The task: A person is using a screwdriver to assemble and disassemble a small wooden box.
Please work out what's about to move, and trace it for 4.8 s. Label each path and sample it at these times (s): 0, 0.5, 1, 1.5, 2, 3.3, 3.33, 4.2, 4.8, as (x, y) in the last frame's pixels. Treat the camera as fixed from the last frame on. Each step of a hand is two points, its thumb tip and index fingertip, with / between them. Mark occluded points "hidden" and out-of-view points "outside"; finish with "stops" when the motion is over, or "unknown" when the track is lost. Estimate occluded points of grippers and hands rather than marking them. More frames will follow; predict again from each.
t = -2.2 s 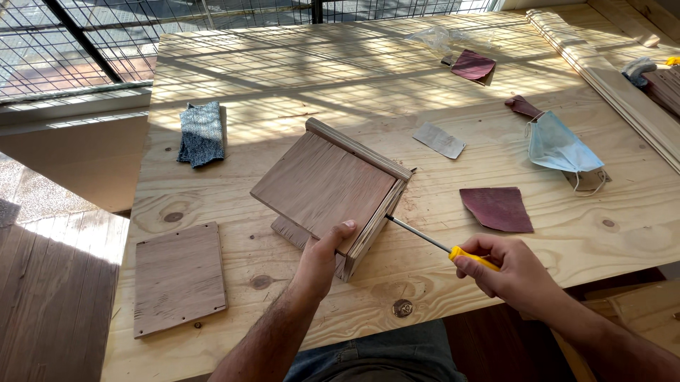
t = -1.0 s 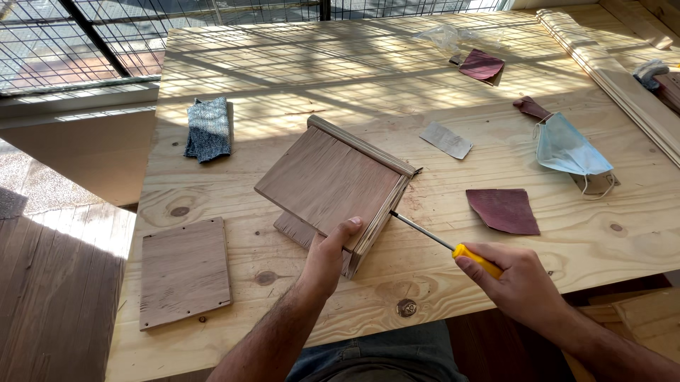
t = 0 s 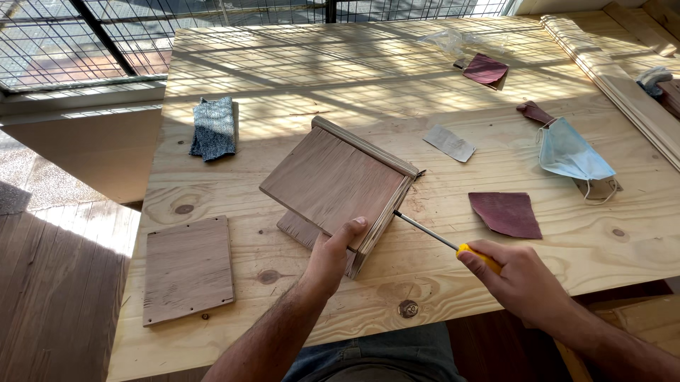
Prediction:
yellow-handled screwdriver: (461, 251) (480, 241) (472, 226) (465, 222) (464, 223) (468, 190) (460, 185) (413, 156) (422, 156)
left hand: (360, 219)/(358, 202) (338, 207)/(348, 202) (343, 208)/(342, 210) (344, 210)/(342, 209) (345, 211)/(341, 212) (344, 212)/(336, 209) (343, 211)/(335, 208) (335, 204)/(325, 199) (337, 202)/(327, 195)
right hand: (464, 255)/(465, 267) (488, 256)/(493, 237) (476, 232)/(482, 216) (471, 222)/(455, 240) (463, 237)/(454, 221) (449, 190)/(454, 192) (443, 184)/(447, 187) (408, 165)/(409, 167) (415, 167)/(414, 169)

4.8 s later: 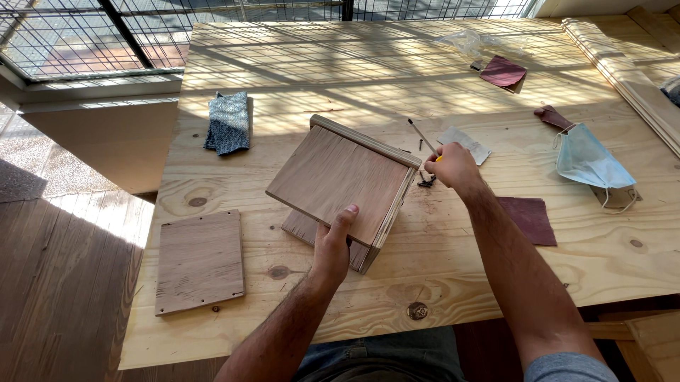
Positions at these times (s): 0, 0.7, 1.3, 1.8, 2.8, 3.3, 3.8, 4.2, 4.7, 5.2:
yellow-handled screwdriver: (437, 157) (432, 253) (421, 254) (413, 266) (461, 286) (461, 288) (469, 292) (453, 297) (472, 290) (468, 289)
black screw: (422, 168) (390, 249) stops
left hand: (352, 201)/(341, 193) (349, 208)/(340, 198) (346, 211)/(336, 200) (351, 210)/(352, 206) (351, 212)/(352, 203) (349, 212)/(351, 204) (351, 212)/(350, 202) (351, 212)/(353, 206) (351, 212)/(351, 201) (350, 213)/(352, 209)
right hand: (429, 168)/(428, 170) (405, 255)/(404, 254) (396, 251)/(394, 250) (401, 250)/(387, 247) (463, 291)/(460, 275) (465, 292)/(459, 278) (483, 305)/(491, 300) (469, 312)/(472, 302) (489, 305)/(495, 297) (489, 304)/(489, 287)

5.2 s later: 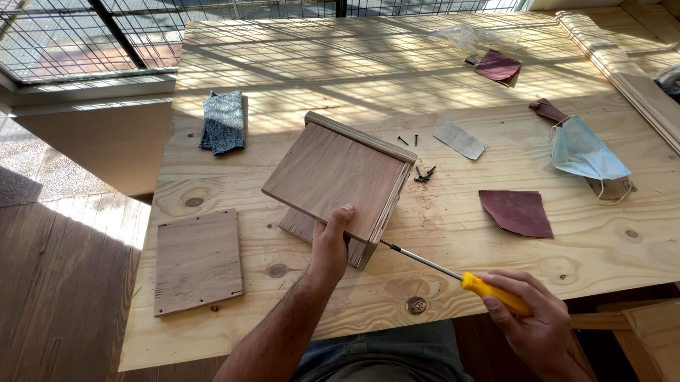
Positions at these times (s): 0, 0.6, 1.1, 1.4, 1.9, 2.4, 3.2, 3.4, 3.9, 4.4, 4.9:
right hand: (486, 295)/(486, 278) (485, 302)/(500, 279) (476, 297)/(482, 275) (479, 296)/(467, 275) (478, 299)/(460, 284) (478, 281)/(459, 283) (468, 296)/(474, 281) (469, 295)/(459, 288) (469, 298)/(471, 281) (464, 301)/(471, 284) (478, 294)/(475, 280)

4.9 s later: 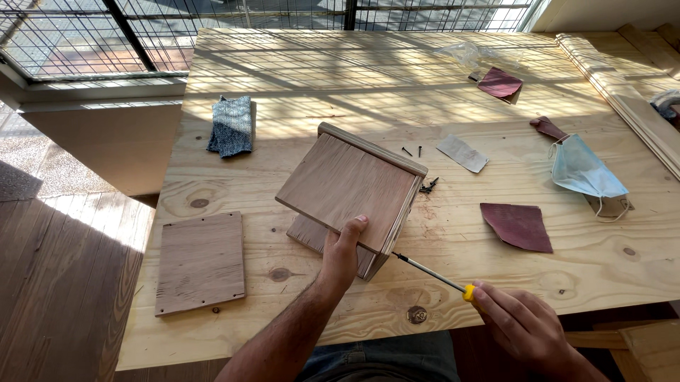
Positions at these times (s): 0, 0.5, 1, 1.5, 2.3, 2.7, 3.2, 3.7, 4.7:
yellow-handled screwdriver: (467, 292) (467, 293) (464, 295) (463, 294) (458, 296) (458, 297) (456, 300) (457, 297) (464, 303)
left hand: (362, 218)/(363, 207) (360, 216)/(362, 208) (358, 216)/(360, 209) (358, 215)/(360, 216) (359, 218)/(362, 212) (358, 217)/(361, 221) stops
right hand: (480, 305)/(478, 291) (475, 311)/(484, 292) (470, 312)/(477, 291) (471, 312)/(476, 291) (470, 300)/(463, 306) (473, 315)/(465, 295) (467, 312)/(462, 307) (472, 294)/(468, 310) (468, 313)/(478, 304)

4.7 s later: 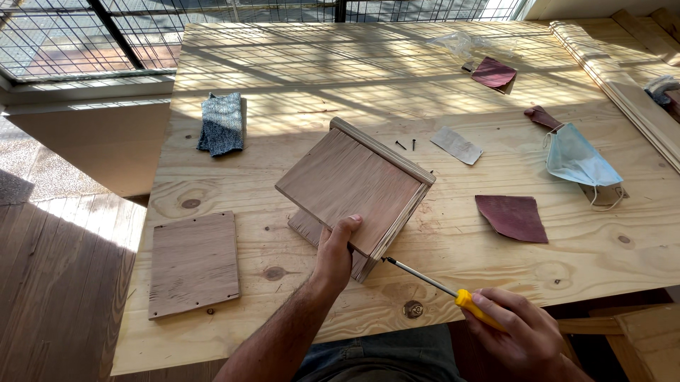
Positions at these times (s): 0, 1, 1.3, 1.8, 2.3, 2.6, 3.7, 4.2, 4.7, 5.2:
small wooden box: (353, 197) (354, 197) (352, 198) (343, 196) stops
yellow-handled screwdriver: (461, 297) (464, 300) (463, 299) (463, 283) (459, 284) (457, 284) stops
left hand: (356, 216)/(357, 216) (356, 217)/(356, 210) (355, 218)/(359, 214) (352, 216)/(350, 201) (353, 215)/(351, 205) (353, 214)/(356, 206) (349, 213)/(353, 204) (348, 213)/(346, 200) (348, 211)/(349, 199) (351, 213)/(352, 201)
right hand: (465, 307)/(475, 298) (473, 307)/(477, 306) (467, 308)/(472, 299) (469, 305)/(473, 279) (463, 310)/(470, 275) (468, 284)/(460, 290) (464, 289)/(459, 291) (464, 279)/(456, 286) (463, 290)/(457, 285) (460, 293)/(459, 291)

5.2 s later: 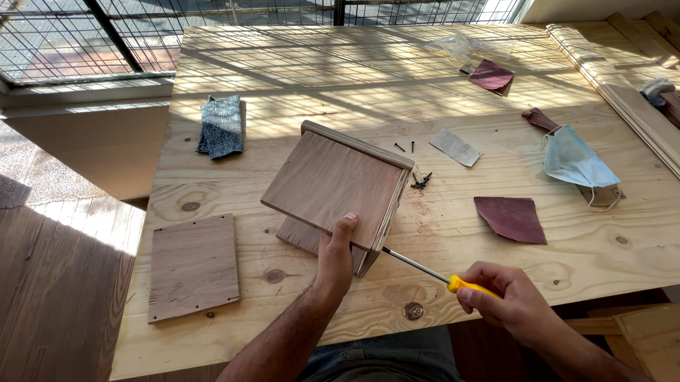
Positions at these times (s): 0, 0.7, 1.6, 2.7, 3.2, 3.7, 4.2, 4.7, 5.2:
small wooden box: (337, 197) (339, 197) (370, 204) (342, 183) (341, 185) (343, 184) (346, 186) (337, 182) (336, 180)
yellow-handled screwdriver: (452, 283) (450, 280) (441, 188) (392, 124) (396, 129) (434, 175) (440, 164) (404, 186) (374, 178)
black screw: hidden hidden hidden hidden hidden (416, 184) (421, 182) (372, 212) (358, 205)
left hand: (349, 216)/(351, 204) (352, 215)/(346, 205) (368, 264)/(372, 239) (354, 237)/(363, 243) (366, 271)/(374, 269) (316, 237)/(262, 191) (321, 237)/(288, 200) (345, 215)/(344, 198) (359, 215)/(354, 206)
right hand: (458, 295)/(458, 293) (456, 292)/(452, 281) (448, 163)/(414, 192) (383, 136)/(368, 122) (384, 138)/(373, 122) (422, 183)/(422, 178) (420, 171)/(419, 168) (383, 206)/(373, 203) (360, 204)/(363, 207)

